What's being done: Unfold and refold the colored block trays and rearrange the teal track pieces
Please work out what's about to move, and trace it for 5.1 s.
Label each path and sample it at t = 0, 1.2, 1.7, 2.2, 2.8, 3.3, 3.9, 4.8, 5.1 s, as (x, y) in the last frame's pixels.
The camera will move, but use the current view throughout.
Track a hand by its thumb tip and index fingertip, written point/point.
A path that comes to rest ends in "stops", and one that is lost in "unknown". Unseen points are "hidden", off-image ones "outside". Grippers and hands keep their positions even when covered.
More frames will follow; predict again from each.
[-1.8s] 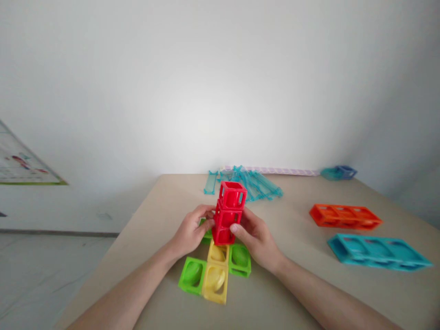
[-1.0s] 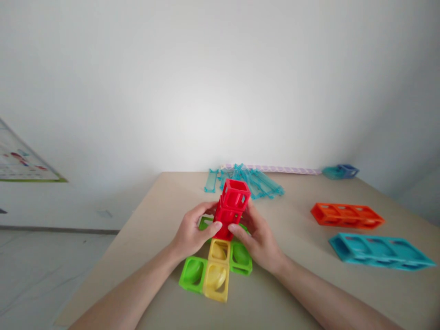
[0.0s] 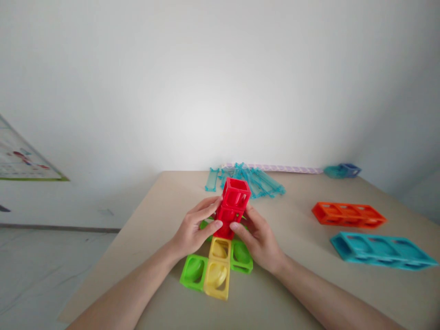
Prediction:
red block column: (231, 208) (316, 194) (328, 201) stops
yellow block row: (219, 260) (219, 260) (219, 260) (219, 260) (219, 260) (219, 260) (219, 260) (214, 250) (213, 246)
green cube block: hidden (244, 219) (244, 219) (244, 219) (244, 219) (244, 219) (244, 219) (236, 217) (232, 214)
green cube block: (241, 257) (241, 257) (241, 257) (241, 257) (241, 257) (241, 257) (241, 257) (235, 256) (232, 250)
right hand: (233, 224)/(234, 197) (328, 191)/(314, 181) (324, 202)/(315, 189) (330, 208)/(323, 191) (361, 231)/(350, 204) (348, 231)/(334, 210) (350, 228)/(338, 206) (238, 217)/(235, 206) (238, 216)/(237, 203)

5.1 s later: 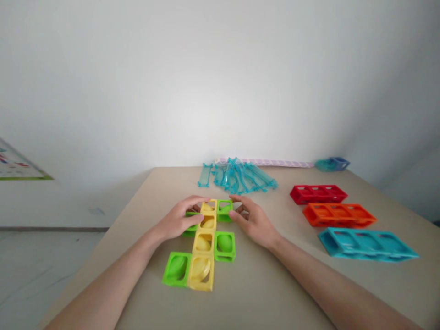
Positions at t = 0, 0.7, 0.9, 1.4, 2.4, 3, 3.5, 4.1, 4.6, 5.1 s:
yellow block row: (204, 243) (207, 244) (207, 240) (199, 235) (195, 240) (194, 241) (194, 241) (196, 244) (193, 247) (192, 234)
green cube block: (224, 210) (216, 206) (216, 206) (214, 202) (218, 206) (219, 209) (218, 209) (218, 209) (213, 208) (199, 197)
green cube block: (224, 246) (226, 236) (226, 233) (218, 233) (216, 225) (216, 226) (216, 228) (216, 228) (213, 228) (205, 213)
green cube block: (192, 223) (187, 219) (185, 218) (186, 223) (183, 221) (183, 219) (189, 199) (232, 199) (229, 210) (213, 195)
green cube block: (177, 269) (195, 286) (194, 278) (176, 261) (167, 263) (163, 262) (163, 262) (167, 270) (164, 276) (174, 265)
left hand: (205, 216)/(212, 201) (196, 212)/(209, 202) (199, 216)/(210, 202) (199, 225)/(215, 207) (192, 214)/(202, 202) (189, 212)/(185, 218) (183, 195)/(181, 200) (206, 228)/(214, 207) (203, 216)/(214, 205) (195, 207)/(200, 197)
right hand: (230, 211)/(230, 198) (230, 243)/(216, 230) (228, 241)/(217, 224) (221, 244)/(217, 221) (218, 236)/(221, 200) (217, 241)/(218, 204) (216, 239)/(219, 201) (233, 211)/(238, 197) (229, 220)/(231, 205) (229, 223)/(224, 207)

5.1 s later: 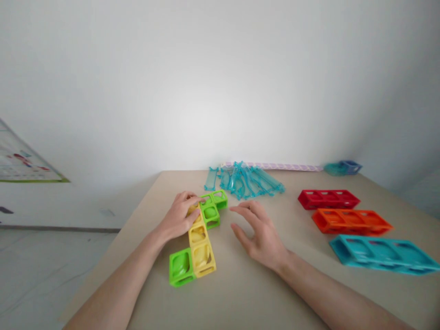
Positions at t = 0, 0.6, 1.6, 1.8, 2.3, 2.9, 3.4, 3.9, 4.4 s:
yellow block row: (199, 237) (205, 237) (196, 250) (195, 250) (194, 253) (199, 259) (200, 259) stops
green cube block: (206, 201) (215, 204) (211, 205) (210, 205) (213, 211) (221, 218) (221, 218) (222, 218) (224, 212)
green cube block: (211, 216) (219, 225) (212, 226) (212, 226) (214, 230) (220, 236) stops
green cube block: (219, 199) (229, 202) (224, 205) (224, 205) (228, 210) (233, 219) (234, 219) (235, 218) (236, 216)
green cube block: (181, 267) (185, 276) (229, 222) (230, 222) (231, 228) (237, 236) (238, 235) (239, 233) (242, 232)
left hand: (202, 211)/(207, 201) (213, 251)/(227, 216) (201, 262)/(218, 216) (200, 262)/(219, 216) (199, 272)/(220, 217) (204, 282)/(223, 211) (202, 278)/(220, 209) stops
right hand: (236, 227)/(230, 210) (196, 289)/(189, 286) (233, 235)/(227, 230) (236, 232)/(229, 232) (234, 236)/(229, 209) (224, 250)/(222, 208) (227, 248)/(222, 210) (230, 248)/(224, 211) (230, 245)/(227, 206)

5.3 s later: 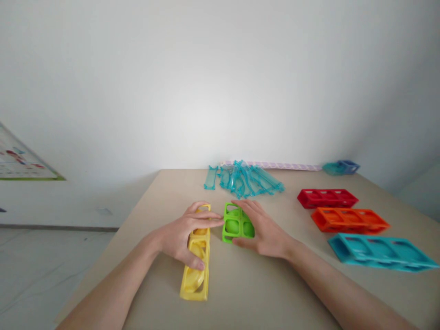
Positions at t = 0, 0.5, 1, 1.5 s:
green cube block: (232, 212) (232, 213) (231, 213) (232, 202)
green cube block: (232, 229) (232, 234) (232, 234) (232, 219)
green cube block: (245, 214) (247, 214) (247, 213) (248, 201)
green cube block: (248, 229) (251, 235) (251, 235) (249, 220)
left hand: (201, 273)/(225, 223) (201, 274)/(226, 223) (201, 273)/(225, 223) (200, 278)/(224, 235)
right hand: (235, 241)/(232, 202) (243, 216)/(239, 198) (243, 216)/(241, 209) (255, 214)/(245, 204)

